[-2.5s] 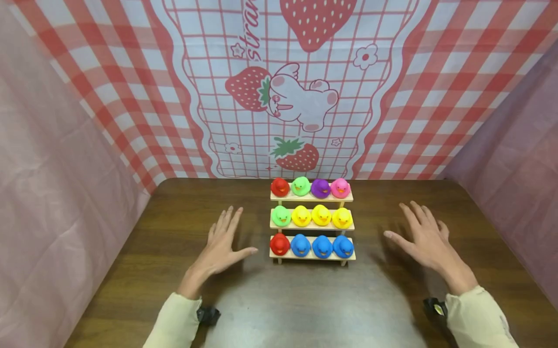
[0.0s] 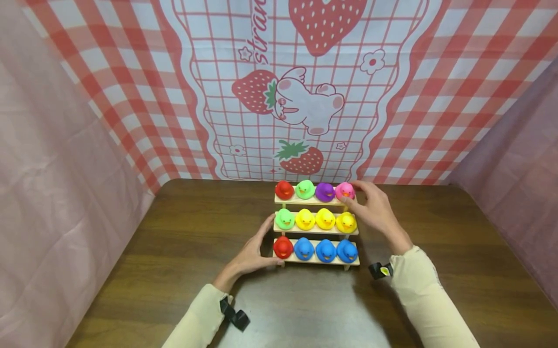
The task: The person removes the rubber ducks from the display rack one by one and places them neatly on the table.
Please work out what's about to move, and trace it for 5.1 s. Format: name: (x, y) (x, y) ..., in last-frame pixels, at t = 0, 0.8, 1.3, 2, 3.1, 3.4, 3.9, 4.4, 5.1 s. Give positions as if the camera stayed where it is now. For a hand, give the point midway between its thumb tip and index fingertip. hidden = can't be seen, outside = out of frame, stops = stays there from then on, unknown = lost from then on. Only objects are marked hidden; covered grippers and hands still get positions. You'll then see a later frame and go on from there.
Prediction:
pink rubber duck: (345, 191) (346, 192) (355, 193) (372, 198) (371, 219) (370, 222) stops
right hand: (349, 190) (352, 192) (360, 192) (378, 198) (377, 218) (377, 221) (375, 222) (378, 221) (369, 193)

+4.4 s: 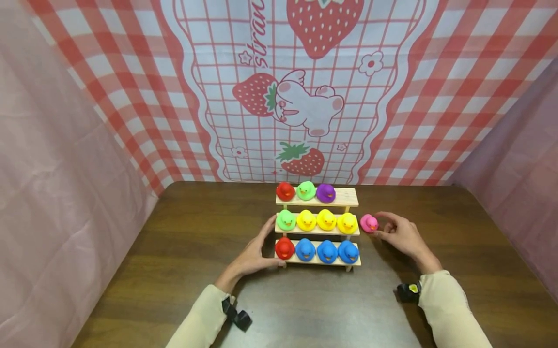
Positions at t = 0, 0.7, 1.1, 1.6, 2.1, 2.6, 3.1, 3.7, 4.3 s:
purple rubber duck: (325, 193) (325, 193) (325, 193) (325, 193) (325, 193) (325, 193) (326, 192) (332, 191) (348, 189)
right hand: (380, 222) (370, 194) (356, 189) (341, 189) (333, 193) (331, 193) (331, 193) (337, 190) (353, 189)

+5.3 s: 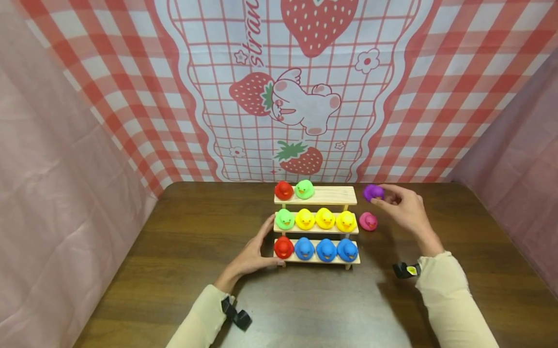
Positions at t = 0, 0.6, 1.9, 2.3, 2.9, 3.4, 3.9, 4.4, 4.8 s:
purple rubber duck: (374, 193) (385, 203) (388, 221) stops
right hand: (378, 194) (390, 203) (393, 220) (393, 222) (393, 212) (381, 194) (363, 183) (341, 178) (324, 179)

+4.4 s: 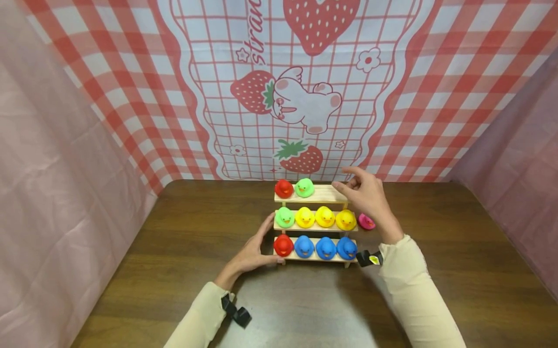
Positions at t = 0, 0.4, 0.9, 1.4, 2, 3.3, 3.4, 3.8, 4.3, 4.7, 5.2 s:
green rubber duck: (304, 189) (304, 189) (304, 189) (304, 188) (304, 187) (330, 183) (334, 183) (351, 183) (375, 186) (388, 192) (402, 200)
right hand: (341, 177) (324, 178) (309, 183) (305, 186) (306, 186) (332, 183) (336, 182) (354, 182) (376, 185) (391, 191) (403, 198)

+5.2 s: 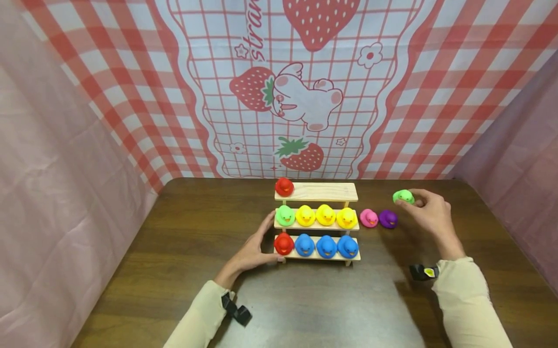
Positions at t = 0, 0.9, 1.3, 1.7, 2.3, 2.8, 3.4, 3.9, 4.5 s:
green rubber duck: (404, 198) (410, 216) (407, 220) stops
right hand: (405, 196) (413, 212) (410, 216) (410, 217) (411, 210) (395, 194) (353, 178) (319, 178) (292, 184)

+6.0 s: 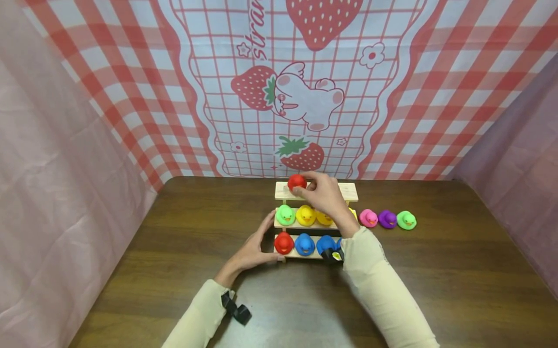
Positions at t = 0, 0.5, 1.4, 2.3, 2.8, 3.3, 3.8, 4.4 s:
red rubber duck: (297, 184) (314, 180) (357, 180) (405, 191) (421, 202) (426, 212) (425, 218) (425, 220)
right hand: (301, 182) (318, 179) (362, 179) (410, 190) (427, 201) (433, 211) (430, 216) (432, 216)

